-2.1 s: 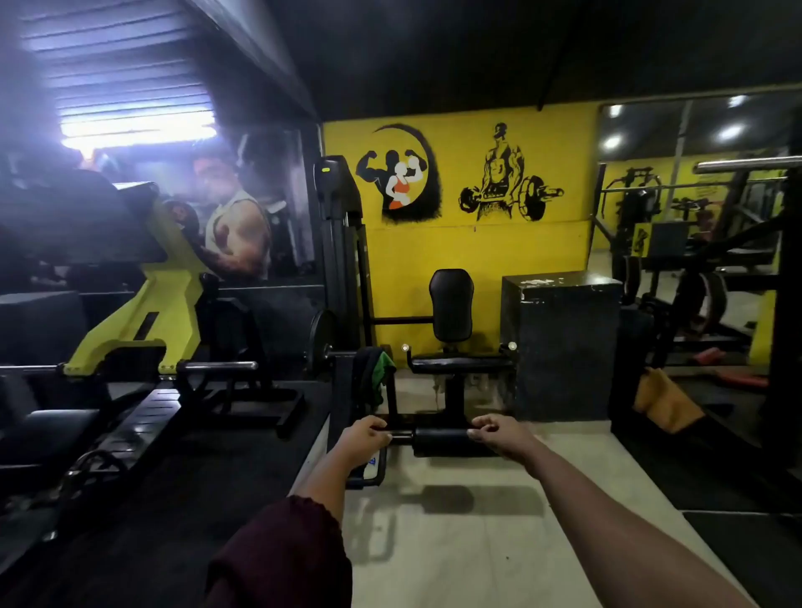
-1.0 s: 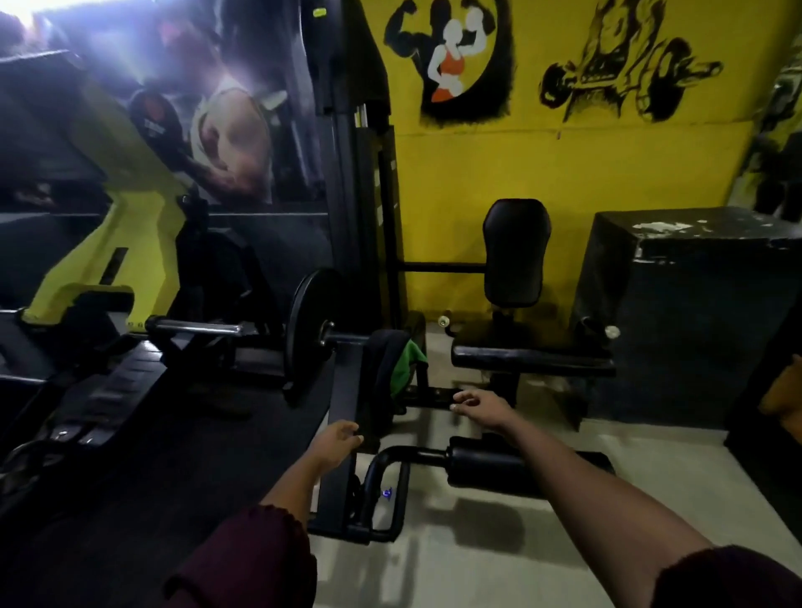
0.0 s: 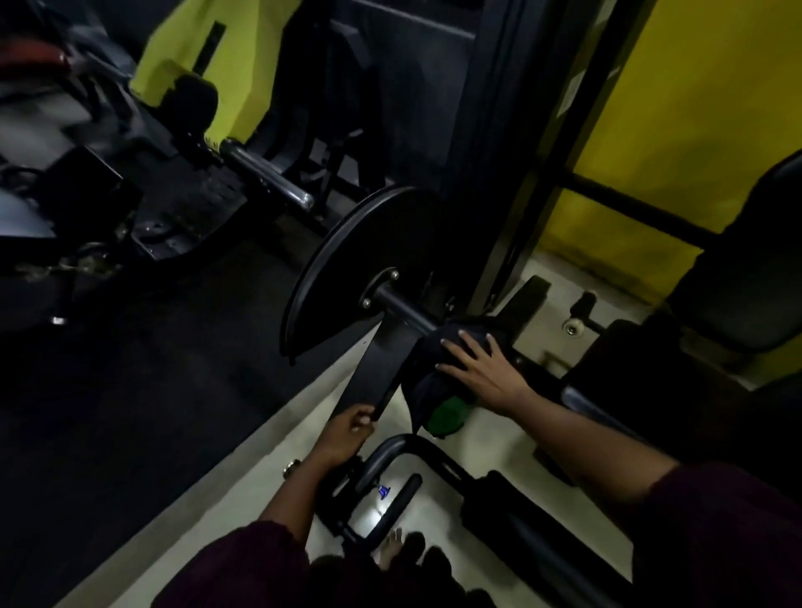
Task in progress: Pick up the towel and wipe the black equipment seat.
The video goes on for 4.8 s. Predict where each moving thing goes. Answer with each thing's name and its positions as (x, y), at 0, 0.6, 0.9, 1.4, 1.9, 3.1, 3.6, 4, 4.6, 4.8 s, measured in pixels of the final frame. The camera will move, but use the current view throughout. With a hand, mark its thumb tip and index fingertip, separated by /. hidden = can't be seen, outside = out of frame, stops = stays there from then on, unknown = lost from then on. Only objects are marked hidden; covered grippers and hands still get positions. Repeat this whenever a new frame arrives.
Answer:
dark gray and green towel: (449, 376) (514, 459) outside outside outside outside (783, 392) (787, 383) outside (798, 301)
left hand: (372, 428)/(372, 413) (433, 452)/(435, 440) (554, 596)/(551, 572) outside outside outside outside outside outside outside
right hand: (472, 386)/(442, 362) (563, 462)/(549, 433) outside outside outside outside outside outside outside outside

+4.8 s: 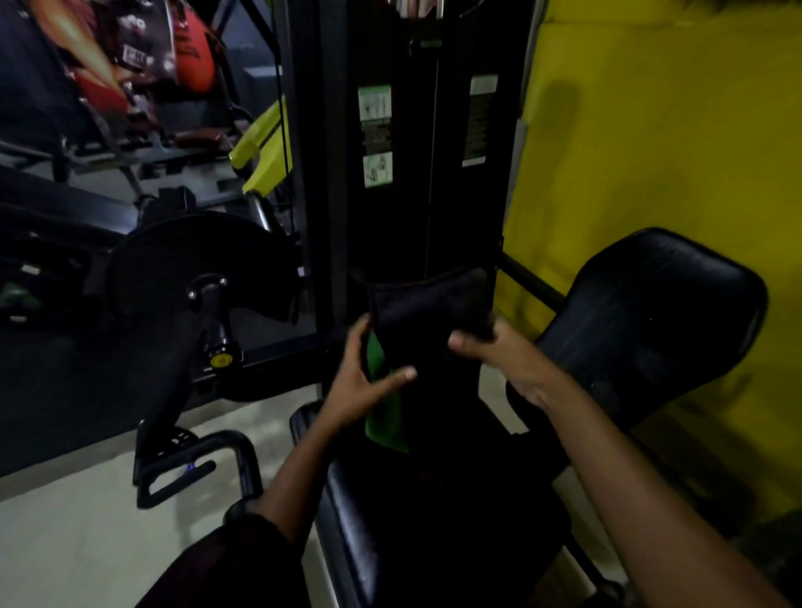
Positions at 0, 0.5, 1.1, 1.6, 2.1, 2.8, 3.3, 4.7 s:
dark gray and green towel: (422, 351) (455, 422) (461, 407) (503, 409) (626, 338) (671, 269) (641, 310) (625, 306)
left hand: (407, 383)/(390, 342) (434, 411)/(417, 367) (454, 407)/(446, 391) (505, 364)/(516, 376) (525, 290)/(527, 286) (574, 278)/(574, 270) (575, 284)/(577, 276) (569, 295)/(572, 281)
right hand: (444, 358)/(444, 338) (474, 404)/(471, 414) (492, 377)/(501, 361) (489, 409)/(506, 365) (622, 342)/(611, 294) (626, 282)/(629, 244) (616, 319)/(596, 303) (590, 316)/(596, 283)

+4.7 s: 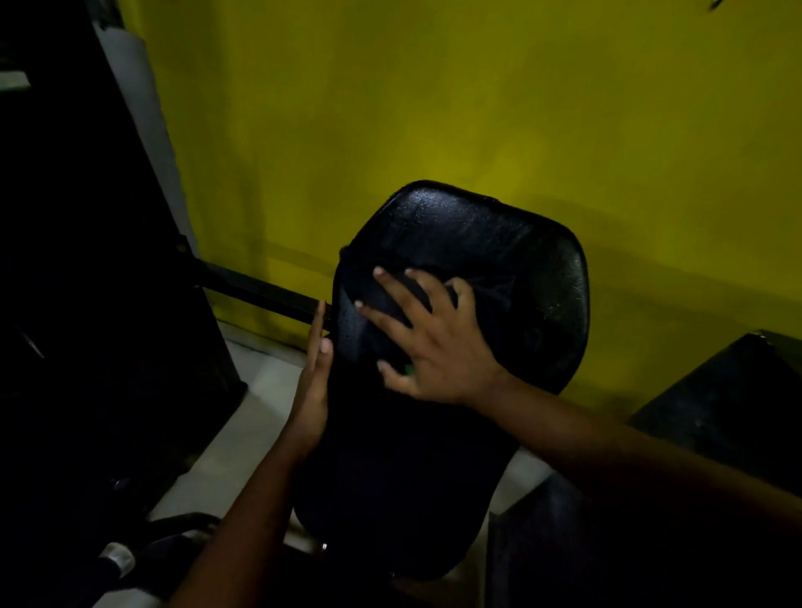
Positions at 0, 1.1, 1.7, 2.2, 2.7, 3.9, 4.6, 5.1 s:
dark gray and green towel: (426, 320) (401, 442) (483, 422) (413, 542) (392, 505) (406, 569) (388, 490) (520, 305)
left hand: (340, 340)/(329, 300) (321, 403)/(327, 368) (340, 417)/(324, 369) (318, 437)/(316, 397) (293, 443)/(315, 412) (301, 458)/(308, 431) (296, 426)/(315, 398) (374, 364)/(330, 319)
right hand: (384, 355)/(371, 295) (375, 483)/(341, 449) (433, 454)/(405, 418) (366, 551)/(349, 536) (336, 520)/(315, 483) (360, 563)/(341, 536) (340, 505)/(319, 479) (461, 306)/(432, 260)

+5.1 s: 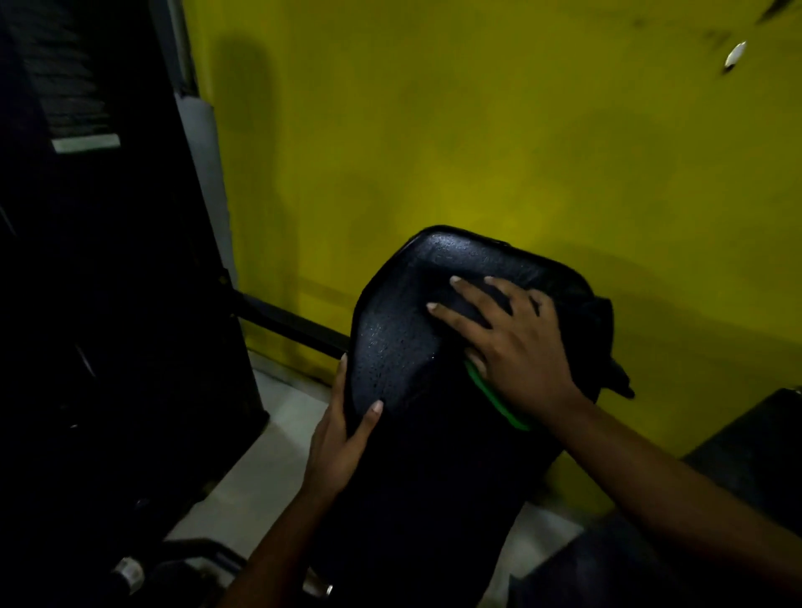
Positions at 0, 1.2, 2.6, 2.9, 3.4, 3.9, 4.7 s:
dark gray and green towel: (529, 345) (463, 391) (486, 495) (417, 375) (424, 554) (484, 518) (404, 564)
left hand: (385, 396)/(347, 350) (378, 405)/(343, 353) (366, 408)/(341, 367) (339, 424)/(337, 383) (333, 451)/(330, 405) (344, 473)/(325, 431) (334, 479)/(325, 433)
right hand: (471, 343)/(444, 298) (436, 380)/(397, 344) (444, 471)/(409, 431) (387, 393)/(363, 357) (374, 572)/(346, 546) (431, 529)/(407, 493) (338, 568)/(328, 538)

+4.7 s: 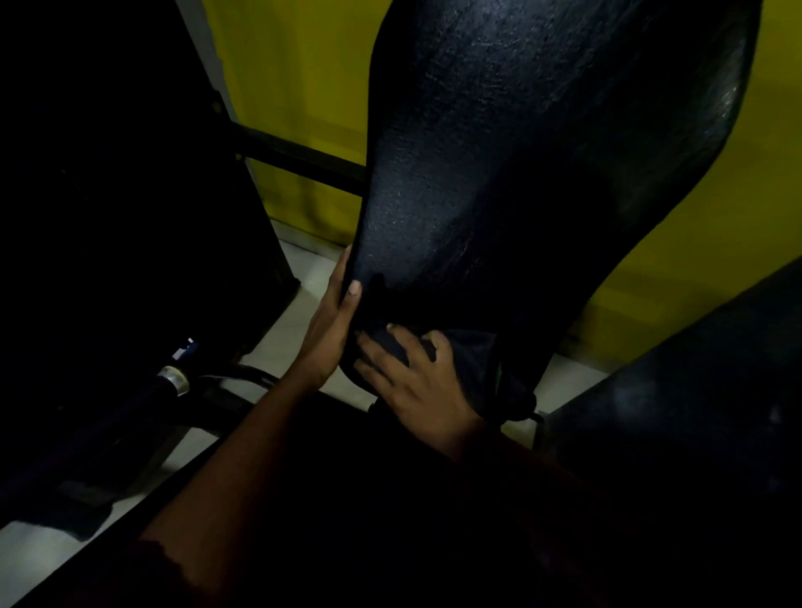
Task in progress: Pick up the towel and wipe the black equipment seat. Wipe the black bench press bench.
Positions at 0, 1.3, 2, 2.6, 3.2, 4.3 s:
dark gray and green towel: (445, 370) (486, 424) outside hidden hidden hidden
left hand: (363, 276)/(351, 242) (377, 298)/(349, 257) outside unknown
right hand: (376, 371)/(363, 348) (437, 449)/(423, 408) outside/(364, 605) unknown

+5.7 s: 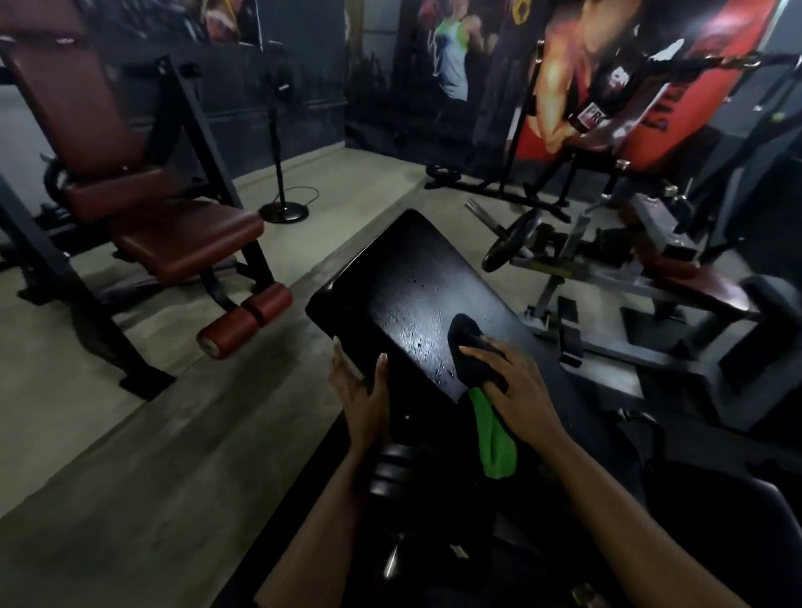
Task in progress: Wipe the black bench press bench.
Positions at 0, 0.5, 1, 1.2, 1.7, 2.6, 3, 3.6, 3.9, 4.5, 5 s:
dark gray and green towel: (484, 395) (426, 293) (413, 279) (429, 261) (410, 303) (427, 245) (481, 293) (449, 323) (482, 351) (486, 300) (428, 339)
left hand: (382, 354)/(334, 337) (394, 305)/(344, 306) (378, 314)/(340, 314) (379, 317)/(343, 315) (397, 311)/(350, 302) (409, 299)/(395, 282) (412, 295)/(395, 282) (416, 302)/(404, 290) (408, 313)/(401, 297) (408, 314)/(406, 292) (397, 315)/(393, 302)
right hand: (486, 376)/(465, 340) (404, 285)/(387, 254) (389, 274)/(370, 255) (407, 251)/(390, 231) (376, 296)/(363, 269) (410, 226)/(408, 206) (481, 278)/(483, 265) (445, 303)/(458, 284) (487, 324)/(499, 307) (479, 280)/(485, 267) (431, 310)/(443, 290)

